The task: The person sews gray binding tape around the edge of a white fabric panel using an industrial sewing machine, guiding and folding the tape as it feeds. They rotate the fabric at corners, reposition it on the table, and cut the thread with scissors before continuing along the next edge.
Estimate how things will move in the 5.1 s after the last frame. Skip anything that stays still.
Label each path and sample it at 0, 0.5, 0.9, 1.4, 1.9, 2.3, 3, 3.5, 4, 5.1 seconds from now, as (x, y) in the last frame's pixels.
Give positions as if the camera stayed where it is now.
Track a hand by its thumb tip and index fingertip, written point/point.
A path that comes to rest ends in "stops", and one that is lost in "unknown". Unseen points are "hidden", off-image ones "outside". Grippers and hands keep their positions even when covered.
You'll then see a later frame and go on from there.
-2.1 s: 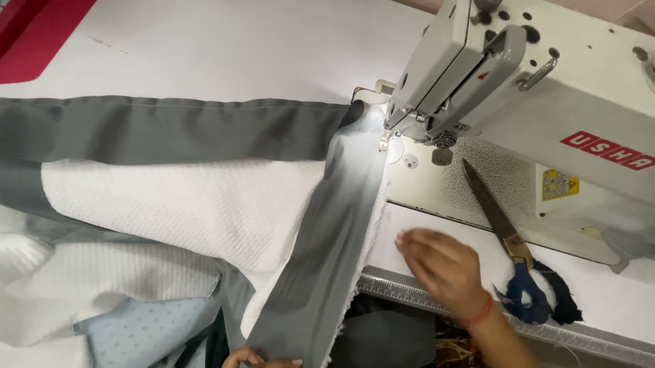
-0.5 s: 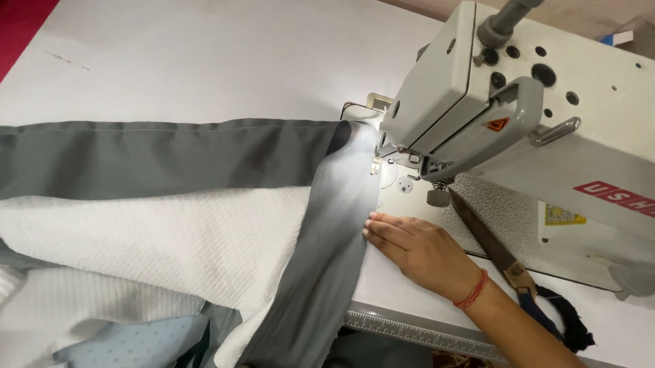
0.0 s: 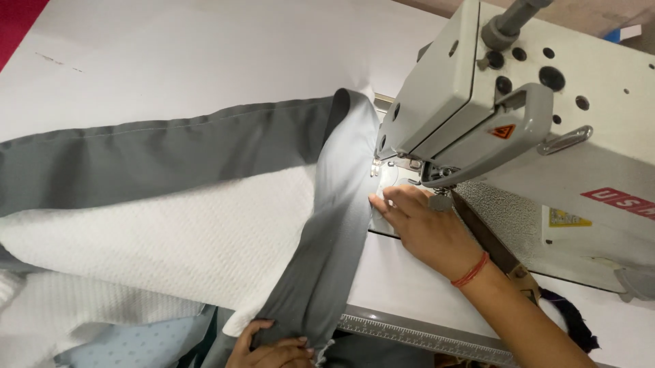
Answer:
white fabric panel with gray binding: (189, 230) (182, 227) (153, 215) (151, 143) (159, 167) (146, 178) (159, 174) (167, 159) (179, 130) (190, 114)
left hand: (293, 357)/(301, 357) (340, 335)/(337, 337) (341, 329)/(341, 331) (334, 318)/(325, 329) (337, 347)/(332, 348) (337, 350)/(332, 351) (346, 344)/(337, 347) (344, 321)/(336, 321) (349, 267)/(350, 262) (353, 242)/(362, 237)
right hand: (391, 219)/(377, 199) (355, 223)/(334, 211) (189, 210)/(166, 171) (226, 131)/(228, 106) (403, 298)/(394, 277) (370, 304)/(360, 294) (370, 323)/(358, 309) (372, 298)/(358, 283) (386, 246)/(368, 229) (389, 295)/(366, 268)

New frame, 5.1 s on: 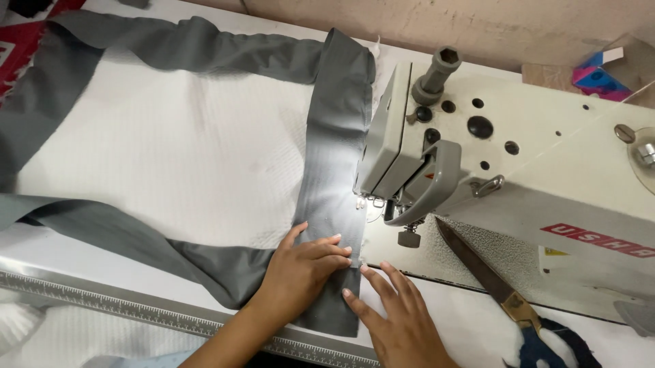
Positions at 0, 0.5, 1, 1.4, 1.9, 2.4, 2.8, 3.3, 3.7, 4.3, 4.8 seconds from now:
white fabric panel with gray binding: (179, 153) (179, 149) (173, 148) (171, 146) (178, 128) (184, 118) (184, 118) (167, 120) (167, 124) (159, 150) (173, 131)
left hand: (334, 267)/(343, 262) (335, 266)/(345, 253) (326, 265)/(336, 259) (322, 259)/(333, 254) (337, 222)/(342, 219) (339, 201)/(345, 198) (328, 197)/(337, 192) (288, 176)/(291, 170) (299, 200)/(309, 179) (300, 196)/(308, 187) (299, 192)/(309, 183)
right hand: (373, 321)/(347, 292) (364, 278)/(362, 262) (352, 271)/(352, 263) (355, 273)/(345, 258) (371, 241)/(354, 226) (373, 224)/(361, 209) (369, 226)/(362, 209) (308, 316)/(302, 255) (308, 327)/(301, 259) (308, 335)/(301, 269) (311, 327)/(303, 264)

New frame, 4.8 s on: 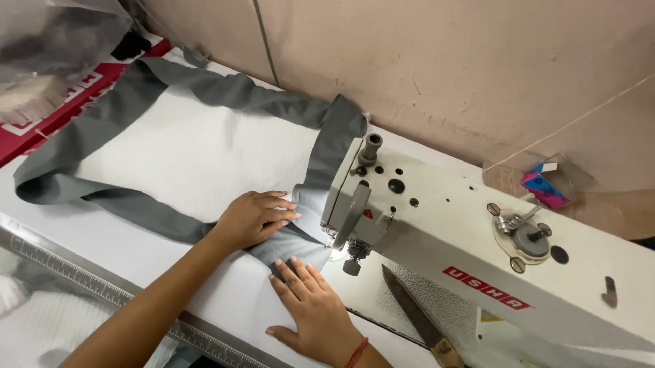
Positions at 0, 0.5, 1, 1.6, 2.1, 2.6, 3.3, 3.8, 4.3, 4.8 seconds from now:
white fabric panel with gray binding: (205, 155) (196, 158) (188, 171) (193, 169) (196, 169) (201, 170) (188, 167) stops
left hand: (285, 222)/(294, 218) (290, 241)/(299, 233) (305, 284)/(305, 276) (303, 285)/(304, 276) (303, 284)/(306, 275) (295, 278)/(300, 274) (285, 285)/(300, 280) stops
right hand: (265, 334)/(273, 279) (263, 331)/(274, 276) (299, 310)/(300, 304) (339, 250)/(341, 252) (344, 246)/(348, 252) (342, 250)/(348, 250) (334, 281)/(321, 266) (339, 290)/(314, 275) (338, 290)/(307, 277) (338, 288)/(306, 268)

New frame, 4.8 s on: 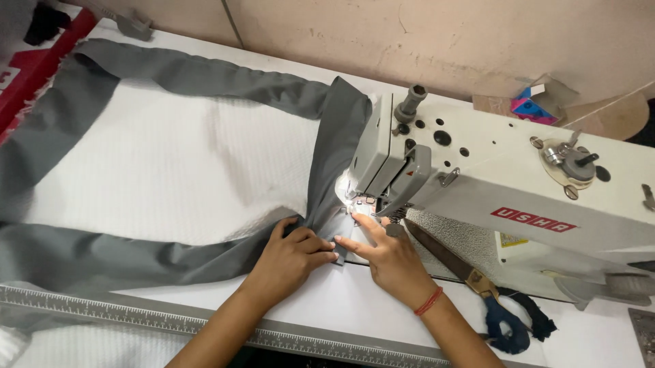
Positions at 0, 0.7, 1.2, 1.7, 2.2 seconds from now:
right hand: (373, 252)/(337, 240) (360, 261)/(340, 260) (360, 267)/(338, 262) (359, 266)/(338, 262) (360, 259)/(338, 256)

